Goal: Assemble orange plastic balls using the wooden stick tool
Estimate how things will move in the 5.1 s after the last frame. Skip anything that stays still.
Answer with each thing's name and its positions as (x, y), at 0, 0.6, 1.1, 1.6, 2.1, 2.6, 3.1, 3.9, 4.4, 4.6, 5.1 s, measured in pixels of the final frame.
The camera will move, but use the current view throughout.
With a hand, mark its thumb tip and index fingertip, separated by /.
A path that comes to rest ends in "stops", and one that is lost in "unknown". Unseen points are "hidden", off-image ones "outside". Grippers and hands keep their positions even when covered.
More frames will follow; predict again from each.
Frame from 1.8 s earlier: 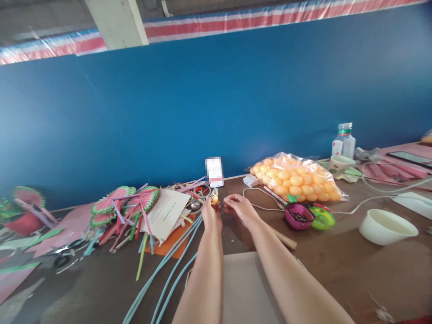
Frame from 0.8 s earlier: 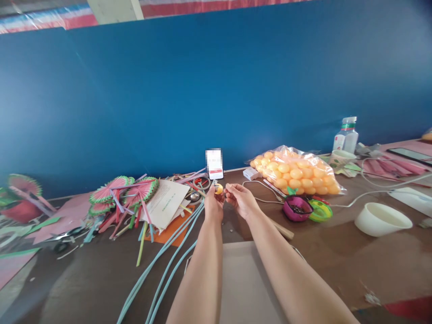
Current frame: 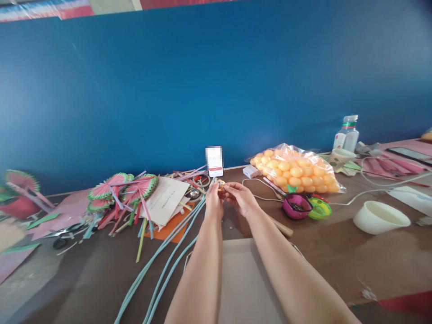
small orange plastic ball: (221, 184) (222, 184) (222, 185) (222, 185) (223, 185) (223, 185) (223, 185) (223, 186) (215, 185) (213, 189) (212, 188)
wooden-handled hammer: (274, 222) (274, 222) (274, 222) (274, 222) (274, 222) (274, 222) (274, 222) (274, 222) (274, 222) (239, 199) (250, 193)
left hand: (219, 181)/(221, 183) (220, 181)/(222, 180) (220, 181)/(222, 181) (220, 181)/(221, 183) (220, 181)/(222, 181) (220, 181)/(222, 181) (221, 181)/(222, 182) (221, 182)/(223, 182) (211, 182)/(212, 183) (208, 184)/(209, 186) (206, 185)/(207, 186)
right hand: (224, 186)/(226, 186) (224, 186)/(227, 187) (224, 186)/(227, 187) (224, 186)/(227, 187) (224, 186)/(227, 186) (224, 185)/(227, 186) (224, 185)/(227, 187) (222, 186)/(228, 190) (238, 199)/(242, 194) (242, 203)/(241, 197) (239, 189)/(236, 183)

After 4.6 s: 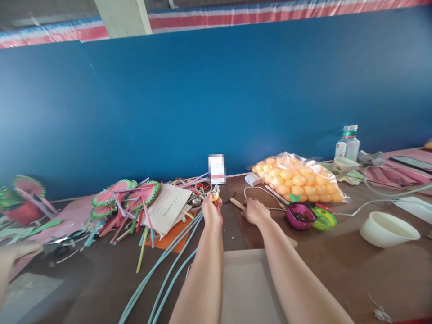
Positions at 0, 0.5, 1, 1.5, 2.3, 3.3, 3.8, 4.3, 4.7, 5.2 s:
wooden-handled hammer: (242, 207) (252, 202) (250, 202) (251, 203) (249, 197) (249, 201) stops
right hand: (244, 212)/(244, 205) (241, 197)/(238, 190) (239, 199)/(234, 192) (239, 197)/(235, 191) (239, 192)/(236, 188) (238, 198)/(232, 193) stops

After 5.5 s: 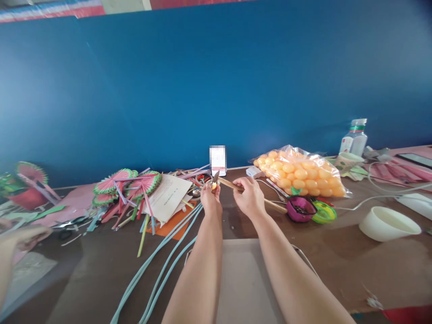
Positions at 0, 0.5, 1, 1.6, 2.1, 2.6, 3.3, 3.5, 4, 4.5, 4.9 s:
small orange plastic ball: (214, 186) (215, 187) (213, 188) (210, 189) (201, 185) (206, 189) (216, 189) (217, 189) stops
wooden-handled hammer: (250, 193) (251, 194) (253, 194) (257, 204) (256, 207) (272, 221) stops
left hand: (208, 184)/(209, 182) (208, 184)/(209, 183) (208, 184)/(209, 184) (206, 187)/(207, 187) (197, 184)/(199, 184) (202, 186)/(204, 186) (212, 185)/(214, 186) (213, 186)/(215, 186) stops
right hand: (238, 190)/(234, 185) (239, 190)/(234, 186) (238, 191)/(234, 187) (244, 199)/(241, 194) (241, 195)/(238, 191) (234, 230)/(236, 228) (226, 208)/(224, 208) (225, 206)/(224, 207) (229, 197)/(224, 198) (229, 193)/(226, 190) (228, 188)/(226, 186)

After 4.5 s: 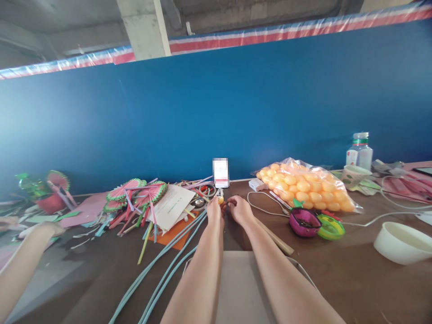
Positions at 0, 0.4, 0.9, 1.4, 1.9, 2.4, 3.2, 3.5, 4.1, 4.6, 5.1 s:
right hand: (230, 204)/(227, 201) (229, 199)/(228, 197) (229, 199)/(229, 197) (235, 195)/(234, 195) (242, 207)/(242, 206) (241, 214)/(239, 212) (239, 214)/(237, 212) (237, 207)/(235, 208) (234, 199)/(233, 201) (233, 192)/(236, 194) (231, 194)/(233, 194)

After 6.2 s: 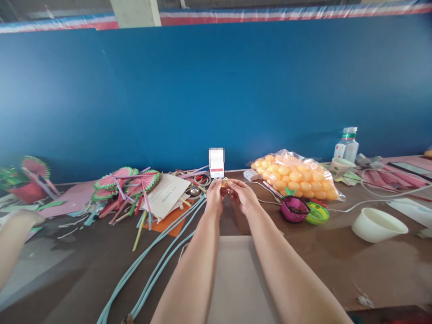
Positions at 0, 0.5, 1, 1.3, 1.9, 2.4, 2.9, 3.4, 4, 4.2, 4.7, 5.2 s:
small orange plastic ball: (225, 184) (225, 184) (225, 184) (225, 184) (225, 183) (225, 183) (225, 185) (224, 184) (226, 183) (222, 183) (214, 186) (212, 184)
wooden-handled hammer: (232, 193) (232, 193) (232, 193) (232, 193) (232, 193) (232, 193) (232, 193) (232, 193) (232, 193) (232, 193) (236, 197) (249, 194)
left hand: (222, 177)/(223, 181) (223, 177)/(224, 181) (223, 177)/(224, 181) (223, 177)/(224, 181) (223, 177)/(224, 181) (223, 177)/(225, 182) (224, 178)/(224, 184) (222, 176)/(224, 181) (224, 178)/(225, 182) (219, 178)/(220, 180) (209, 182)/(211, 183) (207, 181)/(208, 181)
right hand: (227, 182)/(228, 181) (227, 182)/(230, 182) (227, 182)/(229, 183) (227, 182)/(229, 184) (227, 182)/(230, 183) (226, 182)/(230, 183) (224, 184)/(229, 184) (228, 179)/(231, 183) (225, 181)/(229, 185) (230, 177)/(232, 183) (236, 202)/(237, 197) (238, 187)/(233, 180)

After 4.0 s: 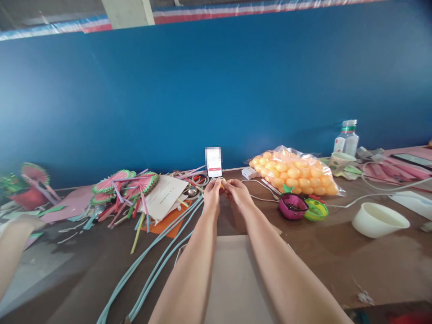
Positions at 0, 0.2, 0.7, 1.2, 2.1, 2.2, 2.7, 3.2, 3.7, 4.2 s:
small orange plastic ball: (222, 183) (219, 182) (211, 186) (209, 184) (209, 185) (209, 184) (209, 185) (209, 185) (209, 186) (209, 181)
wooden-handled hammer: (278, 230) (278, 230) (233, 196) (245, 193) (243, 194) (243, 194) (243, 195) (243, 196) (244, 197) (249, 204)
left hand: (220, 177)/(222, 181) (216, 177)/(216, 180) (206, 182)/(208, 183) (204, 181)/(205, 181) stops
right hand: (221, 181)/(226, 184) (226, 176)/(228, 182) (234, 200)/(235, 196) (234, 186)/(229, 179) (233, 187)/(228, 181) (233, 188)/(228, 180) (232, 188)/(227, 182) (232, 188)/(226, 182) (232, 190)/(225, 184) (237, 196)/(235, 191)

